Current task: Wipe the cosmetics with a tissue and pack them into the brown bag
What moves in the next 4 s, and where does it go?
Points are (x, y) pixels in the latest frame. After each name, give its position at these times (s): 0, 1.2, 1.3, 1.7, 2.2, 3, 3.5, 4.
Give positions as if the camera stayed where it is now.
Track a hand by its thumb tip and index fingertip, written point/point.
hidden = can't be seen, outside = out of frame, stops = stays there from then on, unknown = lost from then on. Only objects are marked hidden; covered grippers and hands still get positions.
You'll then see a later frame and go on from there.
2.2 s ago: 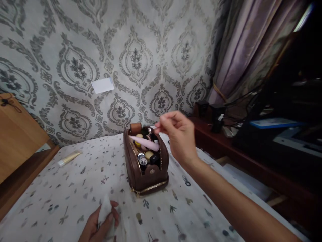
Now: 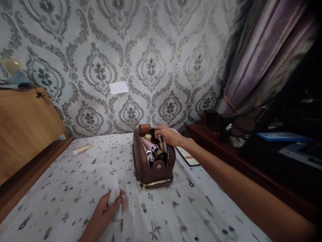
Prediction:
white tissue: (114, 195) hidden hidden (79, 162) (101, 196) (118, 190) (105, 198) (107, 200)
cream-yellow tube with white cap: (82, 149) (82, 149) (82, 149) (86, 154) (118, 202) (122, 210) (117, 211) (120, 203)
left hand: (122, 194)/(125, 195) (78, 154)/(77, 148) (80, 153)/(79, 147) (86, 156)/(83, 156) (104, 209)/(111, 191) (120, 198)/(123, 182) (112, 180)/(112, 183) (114, 184)/(115, 182)
right hand: (163, 137)/(155, 140) (117, 218)/(133, 216) (113, 221)/(132, 219) (119, 208)/(123, 217) (128, 189)/(120, 198) (123, 207)/(121, 188) (119, 224)/(115, 196) (120, 225)/(120, 195)

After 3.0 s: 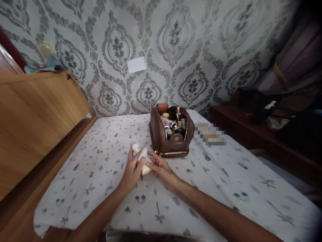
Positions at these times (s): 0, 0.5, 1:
white tissue: (141, 153) (131, 157) (132, 159)
left hand: (144, 158)/(145, 149) (136, 145)/(136, 149) (137, 149)/(138, 148)
right hand: (147, 163)/(144, 152) (144, 172)/(138, 157) (143, 176)/(143, 157)

